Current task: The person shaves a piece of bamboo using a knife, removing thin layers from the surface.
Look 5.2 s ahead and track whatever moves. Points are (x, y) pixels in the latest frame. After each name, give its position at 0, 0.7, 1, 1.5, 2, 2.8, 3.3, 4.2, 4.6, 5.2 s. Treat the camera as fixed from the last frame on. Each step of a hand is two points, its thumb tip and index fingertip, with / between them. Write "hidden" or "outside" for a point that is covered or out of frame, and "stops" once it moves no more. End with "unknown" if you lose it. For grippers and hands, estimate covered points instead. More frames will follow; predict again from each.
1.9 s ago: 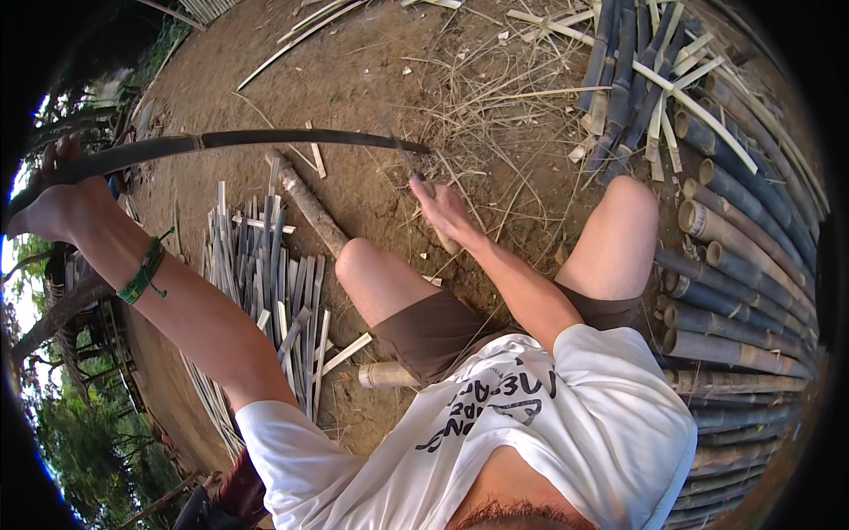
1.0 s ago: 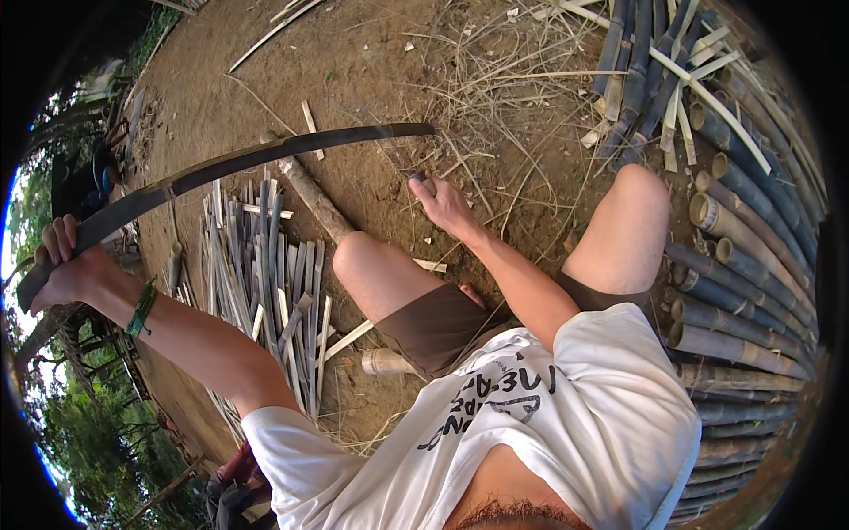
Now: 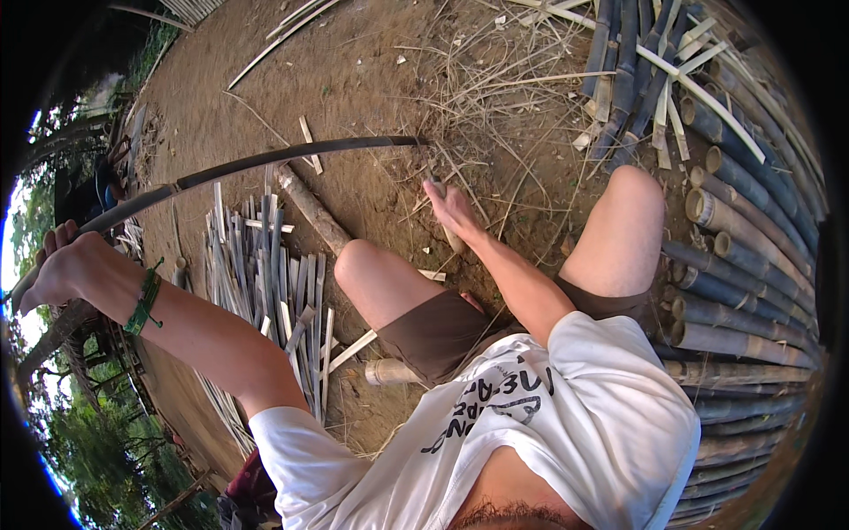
knife with wooden handle: (428, 178) (433, 177) (452, 170) (442, 172) (452, 172) (452, 190) (483, 18) (648, 68) (632, 70) (614, 101)
dark bamboo strip: (225, 170) (229, 148) (229, 151) (218, 223) (227, 338) (271, 252) hidden hidden hidden hidden
dark bamboo strip: (626, 72) (626, 72) (626, 72) (626, 72) (626, 72) (626, 72) (626, 72) (640, 33) (593, 5) (439, 42)
left hand: (36, 302)/(45, 252) (28, 257)/(41, 223) (25, 263)/(42, 225) (73, 334)/(90, 308) (223, 489)/(218, 471) (269, 278)/(264, 274) (501, 156)/(484, 134) (585, 74)/(583, 86) (520, 59)/(521, 68) (324, 44)/(339, 60)
right hand: (427, 184)/(439, 207) (427, 184)/(433, 207) (446, 178)/(454, 202) (447, 180)/(454, 204) (454, 177)/(470, 195) (452, 217)/(470, 207) (453, 88)/(458, 89) (654, 138)/(618, 100) (635, 142)/(595, 96) (587, 156)/(586, 136)

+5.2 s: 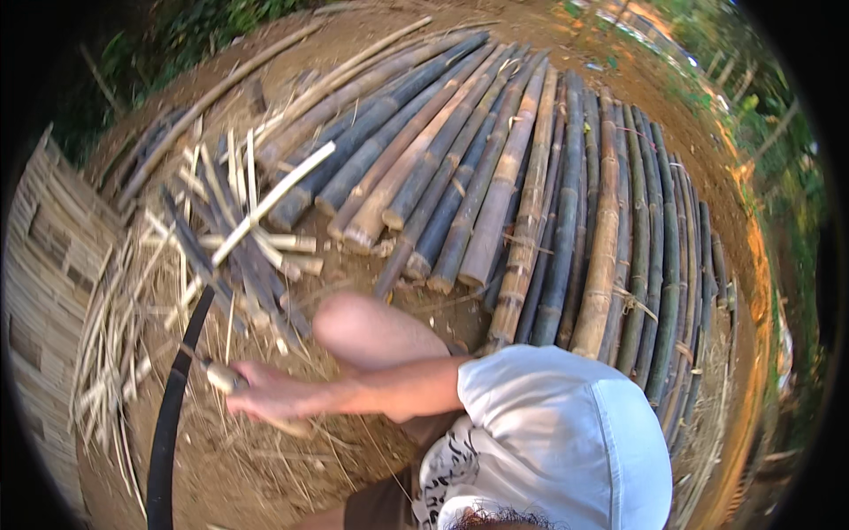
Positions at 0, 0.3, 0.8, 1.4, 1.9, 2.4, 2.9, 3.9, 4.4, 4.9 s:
knife with wooden handle: (206, 364) (195, 391) (194, 506) outside outside (209, 513) (225, 496) (240, 444) outside (229, 470)
dark bamboo strip: (168, 417) outside hidden hidden outside outside outside outside outside outside
right hand: (233, 408)/(229, 392) (214, 426)/(231, 420) (217, 515)/(237, 513) outside outside (226, 522)/(248, 517) (234, 502)/(262, 503) (239, 448)/(263, 452) outside (237, 475)/(258, 474)

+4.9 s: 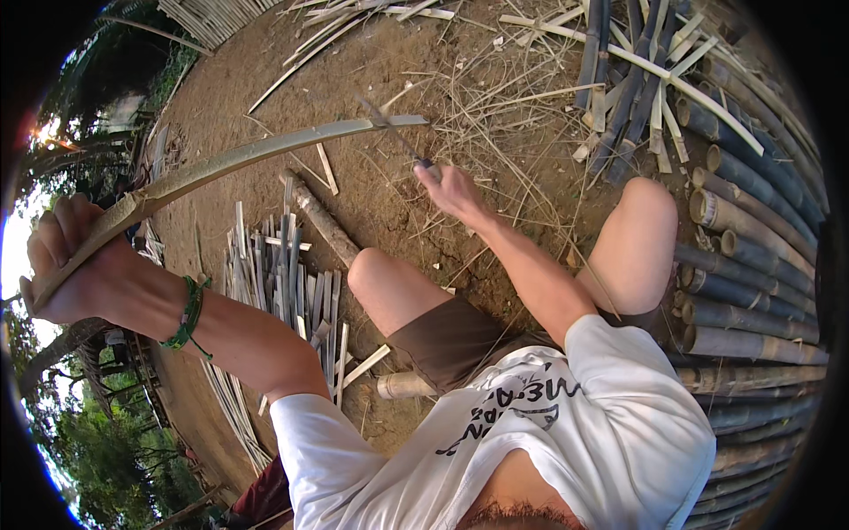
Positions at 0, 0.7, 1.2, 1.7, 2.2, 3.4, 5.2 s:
knife with wooden handle: (418, 159) (366, 169) (355, 167) (323, 198) (382, 169) (428, 166) (317, 206)
dark bamboo strip: (225, 162) (218, 193) (215, 182) (218, 189) (236, 186) (203, 174) (212, 174)
left hand: (32, 277)/(58, 272) (29, 318)/(44, 311) (29, 295)/(52, 290) (37, 311)/(57, 308) (25, 323)/(50, 327) (45, 298)/(66, 237) (30, 338)/(50, 264)
right hand: (420, 170)/(433, 190) (373, 183)/(388, 194) (358, 183)/(382, 202) (344, 212)/(364, 216) (387, 188)/(405, 197) (429, 175)/(440, 201) (343, 226)/(368, 221)

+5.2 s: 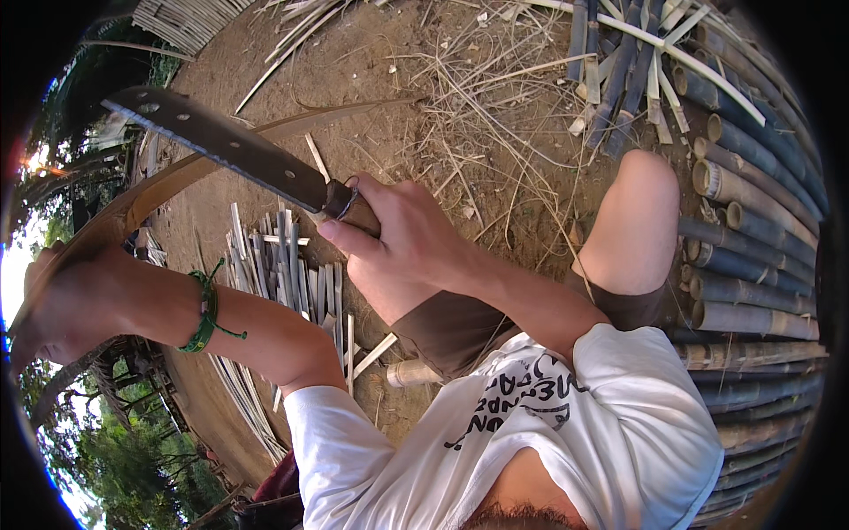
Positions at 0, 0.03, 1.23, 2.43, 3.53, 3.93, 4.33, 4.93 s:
knife with wooden handle: (312, 189) (319, 187) (451, 123) (411, 139) (378, 158) (362, 175) (359, 166) (414, 122)
dark bamboo strip: (199, 164) (201, 165) (223, 159) (225, 204) (223, 213) (218, 216) (215, 212) (225, 200)
left hand: (29, 359)/(41, 280) (30, 362)/(41, 282) (38, 346)/(54, 279) (95, 359)/(109, 322) (88, 360)/(107, 329) (82, 358)/(99, 321) (78, 356)/(97, 324) (76, 353)/(103, 329)
right hand: (339, 210)/(368, 202) (348, 204)/(374, 200) (442, 120)/(460, 144) (417, 151)/(404, 175) (394, 152)/(390, 175) (384, 157)/(383, 182) (380, 150)/(377, 175) (417, 118)/(413, 140)

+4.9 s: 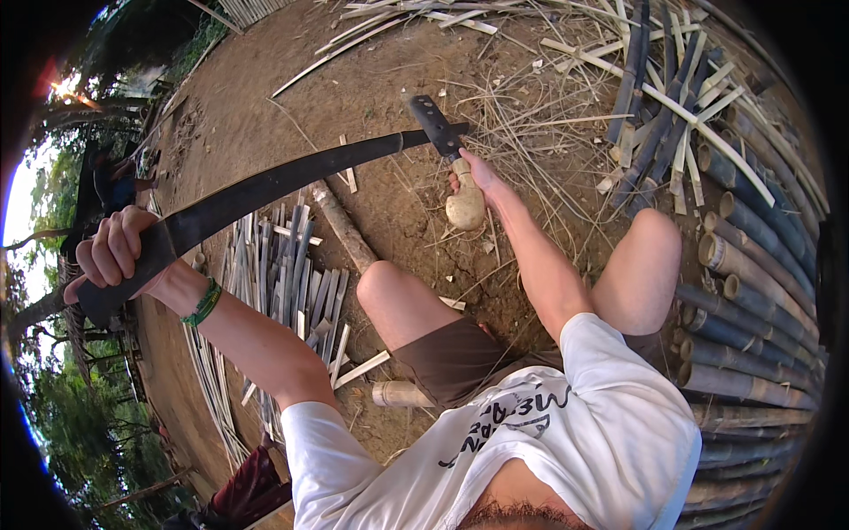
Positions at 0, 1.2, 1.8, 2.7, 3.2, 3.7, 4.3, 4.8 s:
knife with wooden handle: (451, 154) (413, 167) (418, 172) (424, 172) (407, 182) (370, 189) (405, 177) (442, 163)
dark bamboo strip: (265, 185) (254, 191) (243, 196) (237, 206) (237, 201) (224, 211) (253, 228) (302, 211)
left hand: (64, 304)/(100, 288) (50, 306)/(89, 292) (47, 303)/(87, 289) (49, 323)/(88, 296) (48, 315)/(89, 287) (46, 323)/(93, 294) (67, 355)/(107, 329) (76, 411)/(132, 374)
right hand: (455, 151)/(446, 170) (435, 158)/(428, 182) (442, 160)/(436, 185) (443, 161)/(435, 186) (428, 174)/(420, 205) (389, 182)/(378, 224) (425, 173)/(418, 197) (444, 196)/(452, 189)

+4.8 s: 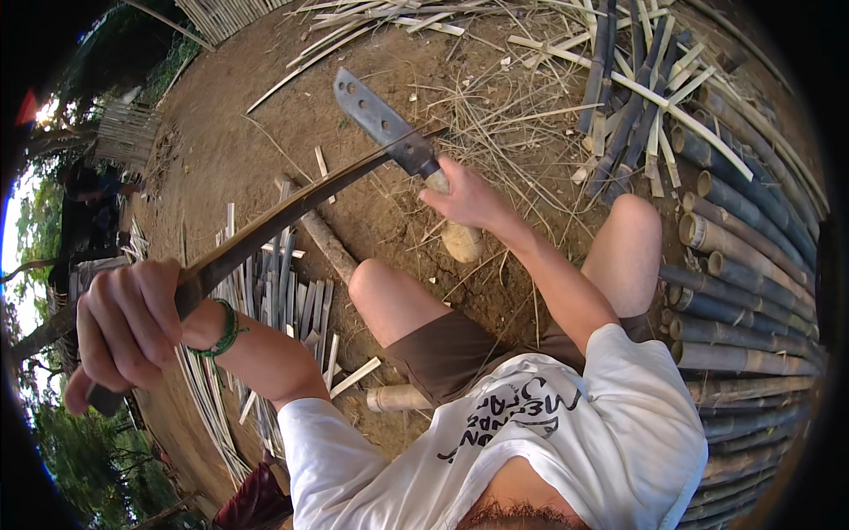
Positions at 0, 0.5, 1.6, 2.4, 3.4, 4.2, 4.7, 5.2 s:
knife with wooden handle: (422, 162) (470, 156) (457, 117) (477, 52) (408, 217) (466, 199) (459, 206) (470, 142)
dark bamboo strip: (285, 215) (287, 212) (320, 197) (326, 113) (213, 228) (224, 210) (211, 245) (286, 199)
left hand: (77, 420)/(130, 381) (85, 419)/(144, 378) (161, 369)/(185, 368) (222, 239)/(241, 175) (209, 211)/(252, 207) (208, 202)/(254, 198) (193, 229)/(233, 224) (206, 306)/(221, 289)
right hand: (426, 194)/(433, 186) (478, 180)/(481, 172) (429, 106)/(433, 111) (428, 38)/(448, 47) (414, 232)/(429, 246) (449, 203)/(463, 219) (460, 202)/(475, 222) (459, 126)/(454, 131)

